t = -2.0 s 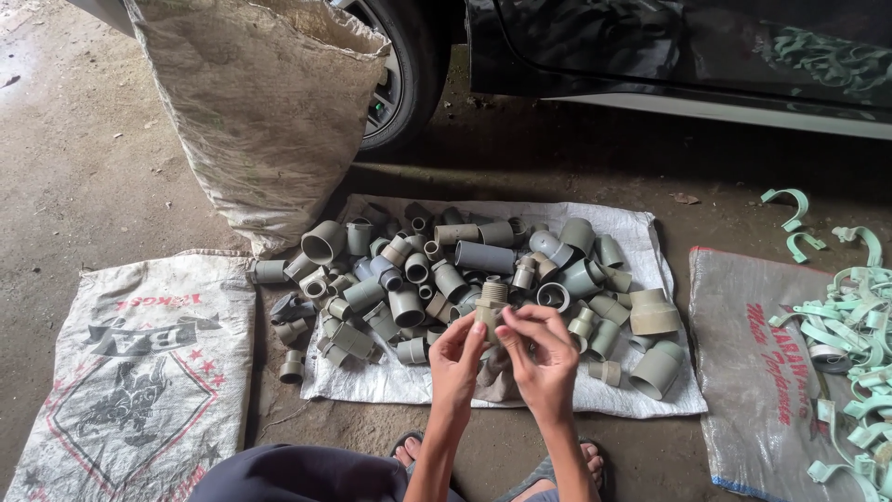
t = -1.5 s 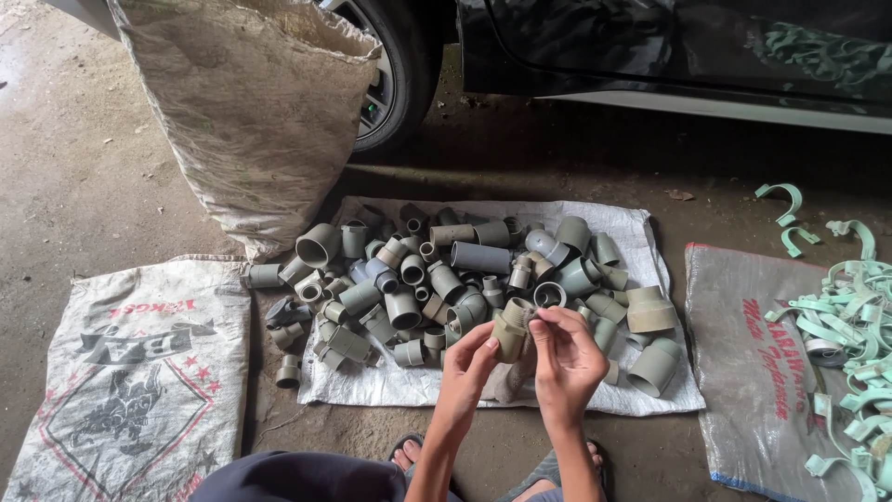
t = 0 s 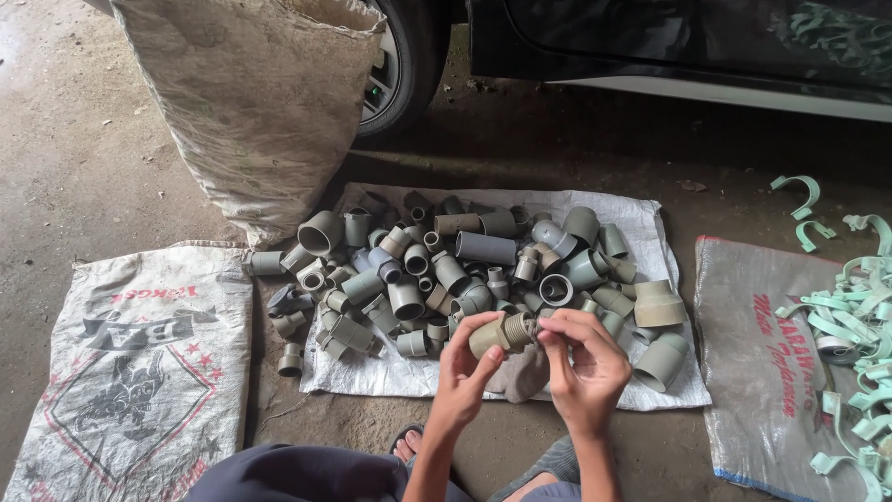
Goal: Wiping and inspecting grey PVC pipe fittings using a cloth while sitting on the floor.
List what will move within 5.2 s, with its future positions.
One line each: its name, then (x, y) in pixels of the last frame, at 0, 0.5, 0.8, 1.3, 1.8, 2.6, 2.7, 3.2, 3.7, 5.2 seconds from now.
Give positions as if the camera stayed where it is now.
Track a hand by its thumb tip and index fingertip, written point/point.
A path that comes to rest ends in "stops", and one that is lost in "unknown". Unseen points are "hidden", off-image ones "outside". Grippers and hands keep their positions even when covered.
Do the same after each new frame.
grey-beige threaded PVC adapter: (502, 335) (514, 349) (525, 370) (510, 366) (485, 325) (440, 315) (442, 325) (469, 337) (475, 347) (396, 335)
brown-grey wiping cloth: (524, 371) (531, 382) (550, 392) (538, 383) (507, 375) (510, 370) (509, 371) (520, 372) (525, 366) (478, 360)
left hand: (503, 349)/(505, 319) (529, 364)/(523, 334) (534, 386)/(533, 362) (505, 382)/(506, 347) (474, 342)/(478, 314) (432, 325)/(468, 304) (441, 328)/(460, 293) (502, 349)/(494, 330) (503, 362)/(504, 338) (418, 341)/(411, 314)
right hand: (546, 329)/(541, 324) (546, 326)/(542, 326) (547, 349)/(542, 345) (554, 348)/(556, 339) (510, 337)/(511, 328) (520, 343)/(529, 316) (518, 350)/(527, 319) (534, 333)/(545, 335) (541, 342)/(550, 329) (513, 377)/(511, 370)

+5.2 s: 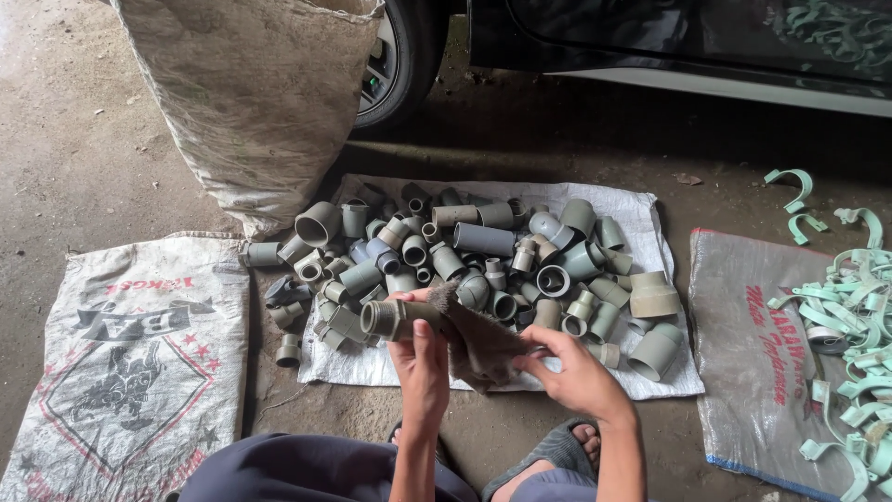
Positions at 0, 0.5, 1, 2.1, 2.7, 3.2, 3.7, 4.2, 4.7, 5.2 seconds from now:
grey-beige threaded PVC adapter: (397, 319) (375, 323) (445, 321) (460, 332) (453, 342) (437, 326) (399, 280) (459, 290) (457, 292) (472, 297)
brown-grey wiping cloth: (478, 344) (486, 337) (515, 325) (513, 363) (505, 375) (497, 379) (485, 354) stops
left hand: (419, 324)/(412, 299) (389, 326)/(386, 301) (474, 330)/(474, 309) (505, 333)/(481, 322) (499, 335)/(464, 330) (488, 317)/(451, 309) (394, 267)/(407, 271) (437, 282)/(468, 276) (432, 284)/(468, 273) (460, 293)/(498, 273)
right hand: (512, 362)/(510, 355) (565, 342)/(574, 319) (544, 324)/(552, 288) (531, 336)/(523, 327) (501, 355)/(508, 338) (505, 358)/(493, 347) (472, 336)/(476, 321) (468, 316)/(484, 314) (481, 320)/(485, 309) (492, 318)/(517, 315)

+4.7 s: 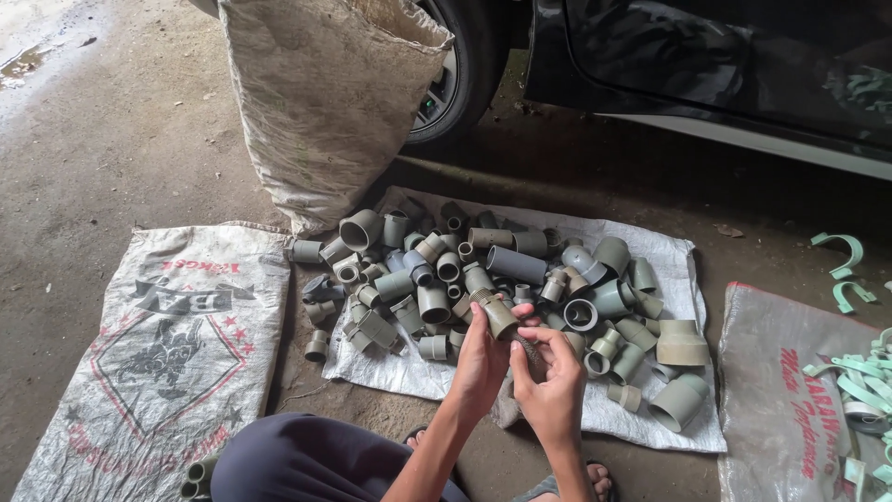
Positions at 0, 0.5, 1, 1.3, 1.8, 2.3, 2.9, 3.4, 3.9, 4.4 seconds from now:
grey-beige threaded PVC adapter: (495, 315) (510, 322) (532, 326) (538, 340) (517, 343) (522, 343) (520, 352) (533, 355) (491, 337) (497, 346)
brown-grey wiping cloth: (516, 382) (516, 385) (518, 386) (521, 391) (507, 396) (518, 331) (438, 271) (311, 213) (446, 365) (454, 366)
left hand: (473, 304)/(507, 299) (501, 317)/(538, 303) (536, 342)/(509, 306) (513, 324)/(522, 318) (494, 314)/(491, 320) (524, 242)/(524, 259) (311, 42)/(331, 76) (298, 65)/(336, 46) (494, 297)/(486, 301) (499, 307)/(486, 286)
right hand: (516, 345)/(520, 336) (525, 345)/(551, 345) (552, 354)/(563, 337) (553, 354)/(573, 330) (525, 375)/(522, 325) (516, 353)/(522, 316) (511, 354)/(518, 333) (525, 360)/(542, 339) (491, 344)/(507, 308) (478, 353)/(501, 323)

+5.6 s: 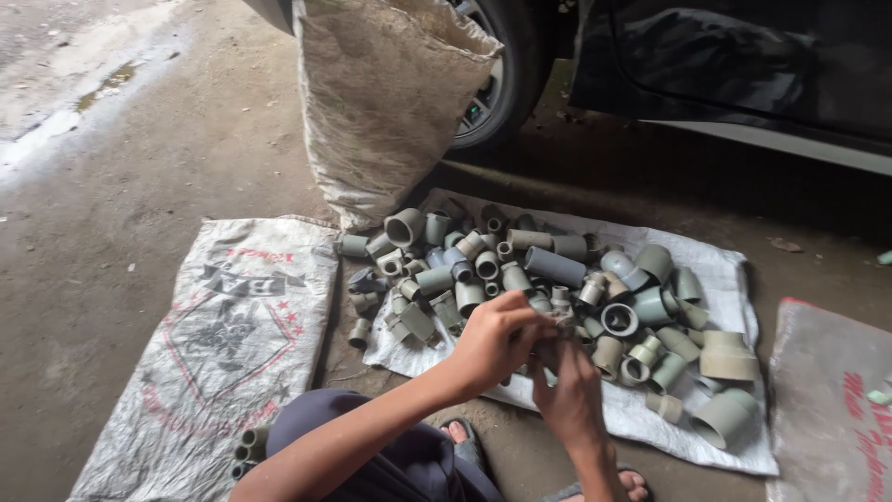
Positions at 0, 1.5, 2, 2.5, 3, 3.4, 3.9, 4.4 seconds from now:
grey-beige threaded PVC adapter: (548, 344) (542, 356) (542, 358) (539, 346) (552, 353) (558, 354) (577, 347) (590, 341)
brown-grey wiping cloth: (530, 349) (491, 377) (495, 387) (500, 380) (502, 385) (507, 372) (509, 382) (536, 387)
left hand: (542, 320)/(553, 324) (539, 333)/(544, 322) (539, 333)/(523, 336) (538, 301)/(517, 326) (547, 320)/(557, 319) (544, 306)/(540, 314) (519, 309)/(519, 311) (553, 337)/(563, 335)
right hand: (537, 358)/(541, 342) (531, 358)/(551, 346) (536, 358)/(545, 348) (542, 351)/(547, 345) (539, 352)/(558, 336) (537, 358)/(558, 335) (561, 354)/(583, 332) (582, 337)/(604, 329)

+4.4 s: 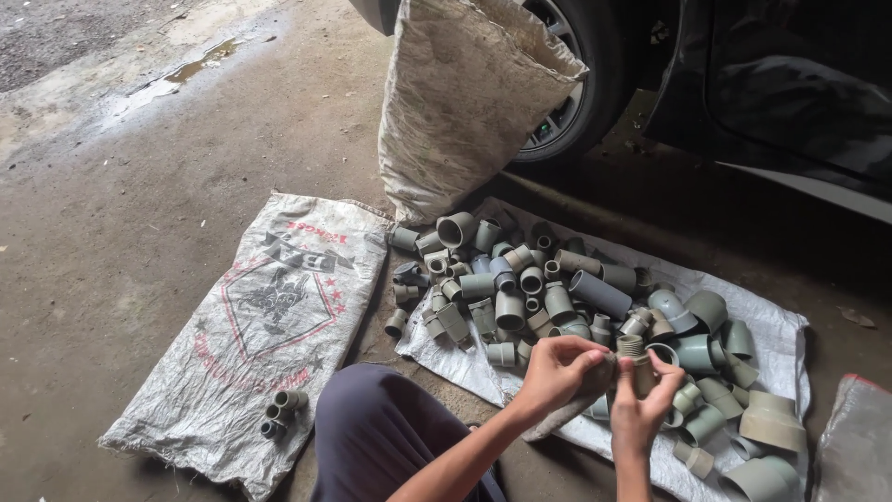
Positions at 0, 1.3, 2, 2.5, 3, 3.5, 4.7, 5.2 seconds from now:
grey-beige threaded PVC adapter: (634, 365) (616, 350) (569, 361) (595, 387) (588, 325) (539, 298) (538, 279) (560, 356)
brown-grey wiping cloth: (574, 397) (572, 371) (530, 369) (531, 409) (526, 402) (501, 369) (506, 353) (528, 378)
left hand: (599, 352)/(609, 352) (590, 354)/(596, 332) (532, 330)/(530, 331) (560, 369)/(552, 359) (547, 343)/(555, 341) (503, 310)/(512, 290) (502, 300)/(512, 293) (532, 369)/(539, 357)
right hand: (626, 359)/(650, 356) (598, 364)/(610, 349) (553, 358)/(563, 355) (600, 392)/(596, 391) (601, 325)/(588, 321) (547, 305)/(532, 304) outside outside

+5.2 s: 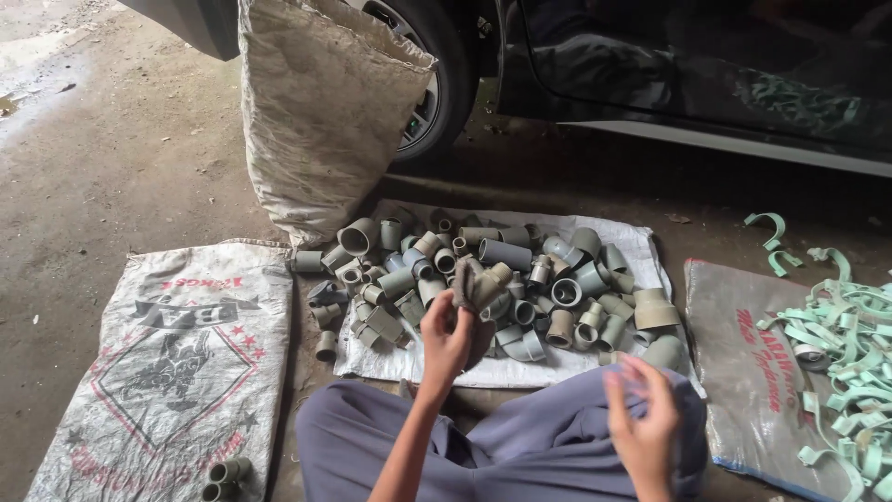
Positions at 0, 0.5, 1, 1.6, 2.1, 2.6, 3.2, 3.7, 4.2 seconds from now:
grey-beige threaded PVC adapter: (491, 284) (504, 296) (507, 311) (502, 310) (527, 298) (501, 299) (489, 312) (499, 307) (491, 310)
brown-grey wiping cloth: (471, 314) (472, 337) (474, 330) (475, 327) (471, 332) (466, 325) (464, 349) (472, 335) (458, 333)
left hand: (472, 305)/(475, 293) (481, 321)/(475, 307) (475, 321)/(480, 315) (478, 318)/(479, 319) (477, 323)/(472, 320) (485, 295)/(484, 276) (475, 315)/(472, 304) (492, 323)/(486, 312) (474, 314)/(464, 298)
right hand: (611, 378)/(626, 358) (498, 307)/(500, 292) (500, 317)/(507, 312) (495, 317)/(509, 306) (525, 301)/(532, 298) (495, 312)/(504, 290) (483, 321)/(493, 301) (495, 319)/(501, 297) (504, 319)/(488, 298)

